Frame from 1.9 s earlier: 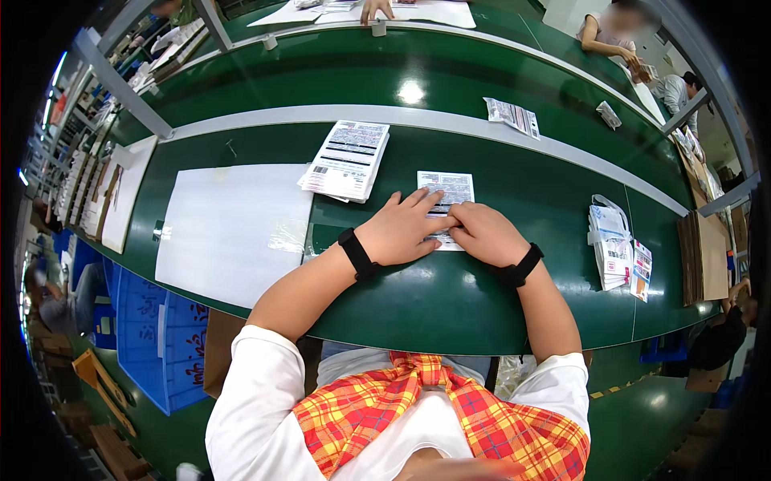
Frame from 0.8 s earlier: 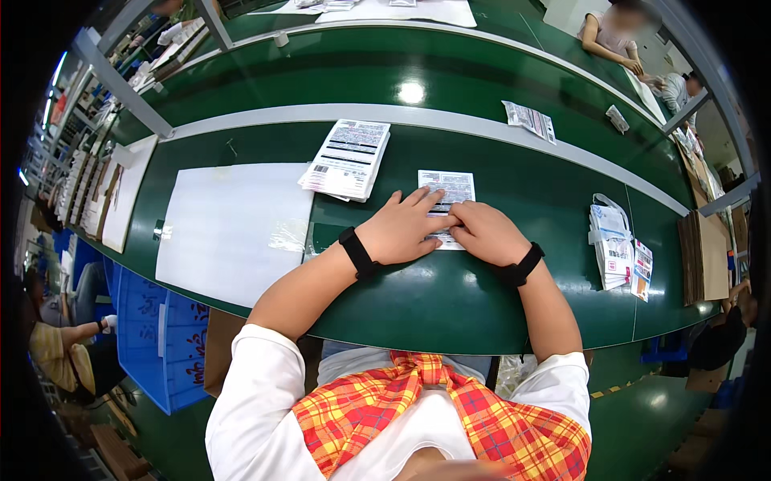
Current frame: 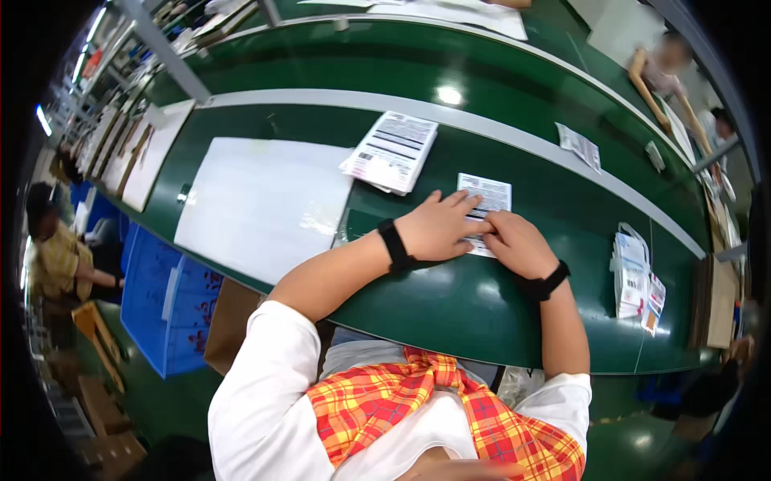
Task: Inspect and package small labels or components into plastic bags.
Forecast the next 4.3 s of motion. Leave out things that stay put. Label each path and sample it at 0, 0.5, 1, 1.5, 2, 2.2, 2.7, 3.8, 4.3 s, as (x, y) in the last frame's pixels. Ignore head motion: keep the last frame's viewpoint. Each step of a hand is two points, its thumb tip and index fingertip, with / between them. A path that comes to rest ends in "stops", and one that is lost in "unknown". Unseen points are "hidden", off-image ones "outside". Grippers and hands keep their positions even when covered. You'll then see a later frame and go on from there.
left hand: (467, 248)/(486, 226) (489, 242)/(509, 223) (494, 234)/(514, 213) (494, 235)/(514, 215) stops
right hand: (488, 237)/(492, 231) (501, 227)/(502, 224) (492, 227)/(491, 215) (496, 226)/(494, 215) (502, 223)/(503, 222) stops

